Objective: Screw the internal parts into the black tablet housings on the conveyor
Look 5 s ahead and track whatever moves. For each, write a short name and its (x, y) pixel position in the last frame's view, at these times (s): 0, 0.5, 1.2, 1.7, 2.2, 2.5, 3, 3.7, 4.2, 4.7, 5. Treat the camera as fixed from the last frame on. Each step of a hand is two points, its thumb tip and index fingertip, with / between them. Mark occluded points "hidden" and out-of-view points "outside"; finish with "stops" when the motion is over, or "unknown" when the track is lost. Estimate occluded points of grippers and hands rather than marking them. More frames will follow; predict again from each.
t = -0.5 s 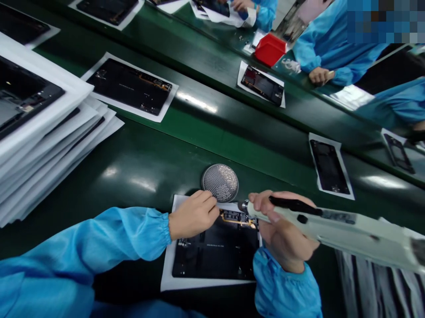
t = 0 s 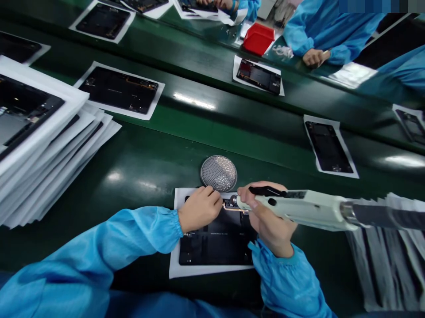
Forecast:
white electric screwdriver: (302, 208) (287, 206) (286, 204) (286, 206) (283, 204) (281, 203) (281, 203) (285, 168) (279, 167) stops
left hand: (220, 204)/(216, 204) (218, 209)/(217, 205) (220, 207)/(220, 203) (220, 210)/(220, 204) (218, 216)/(219, 207) (219, 219)/(217, 211) stops
right hand: (250, 199)/(257, 187) (243, 198)/(248, 187) (243, 199)/(247, 186) (244, 200)/(246, 186) (241, 200)/(244, 187) (241, 198)/(244, 187) (237, 200)/(242, 191) (245, 167)/(251, 157) (242, 166)/(246, 159) (242, 166)/(246, 160) (242, 167)/(248, 157)

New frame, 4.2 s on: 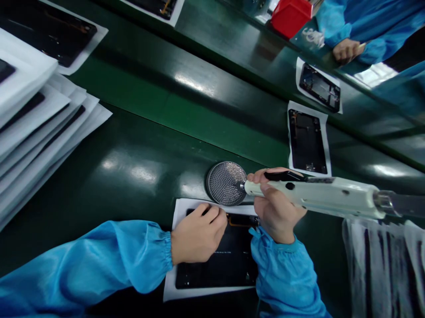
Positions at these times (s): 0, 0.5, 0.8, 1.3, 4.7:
white electric screwdriver: (317, 195) (317, 194) (316, 195) (361, 230) (396, 221)
left hand: (221, 234)/(228, 217) (221, 233)/(227, 217) (220, 234)/(227, 217) (222, 230)/(225, 217) (220, 140)/(219, 135)
right hand: (262, 183)/(269, 175) (261, 182)/(268, 176) (262, 183)/(271, 173) (281, 205)/(294, 190) (364, 205)/(385, 196)

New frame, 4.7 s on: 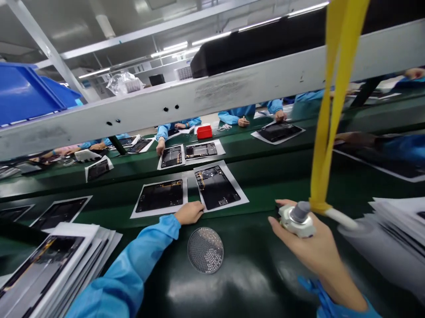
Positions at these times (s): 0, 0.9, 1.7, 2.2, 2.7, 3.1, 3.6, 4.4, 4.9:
white electric screwdriver: (297, 221) (320, 210) (267, 229) (224, 232) (225, 232) (235, 247) (250, 277) (251, 279) (242, 282)
black tablet housing on white sheet: (216, 186) (215, 189) outside outside stops
left hand: (203, 214)/(202, 210) (208, 199)/(206, 196) (195, 302)/(202, 301) (211, 300)/(212, 306) (210, 299)/(213, 306) (211, 303)/(211, 309) (227, 298)/(227, 299) (229, 316)/(229, 314) outside
right hand: (273, 220)/(280, 206) (292, 213)/(299, 203) (235, 231)/(243, 219) (206, 237)/(209, 228) (207, 238)/(210, 230) (216, 252)/(215, 239) (225, 275)/(223, 262) (224, 280)/(225, 268) (221, 285)/(218, 276)

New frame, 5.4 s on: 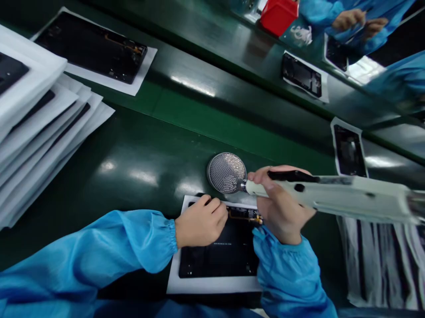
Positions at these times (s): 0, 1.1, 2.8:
white electric screwdriver: (335, 195) (329, 211) (347, 215)
right hand: (265, 181)/(277, 174) (269, 196)/(282, 184) (308, 199)/(321, 195)

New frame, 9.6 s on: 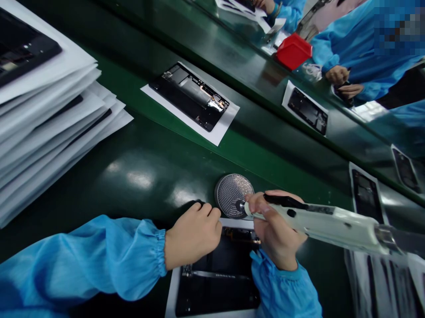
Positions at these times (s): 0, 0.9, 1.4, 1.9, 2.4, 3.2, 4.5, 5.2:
white electric screwdriver: (319, 223) (377, 298) (352, 289) (341, 281) (330, 277) (331, 241) (370, 300) (321, 270)
left hand: (209, 227)/(208, 229) (223, 231)/(218, 234) (227, 232)/(219, 232) (224, 242)/(217, 239) (223, 242)/(218, 238) (225, 241)/(225, 232) (225, 240)/(218, 235) (225, 240)/(217, 236)
right hand: (263, 204)/(273, 194) (288, 250)/(302, 241) (270, 247)/(283, 239) (261, 244)/(273, 234) (259, 243)/(268, 232) (267, 215)/(279, 207) (283, 250)/(296, 243) (255, 241)/(263, 230)

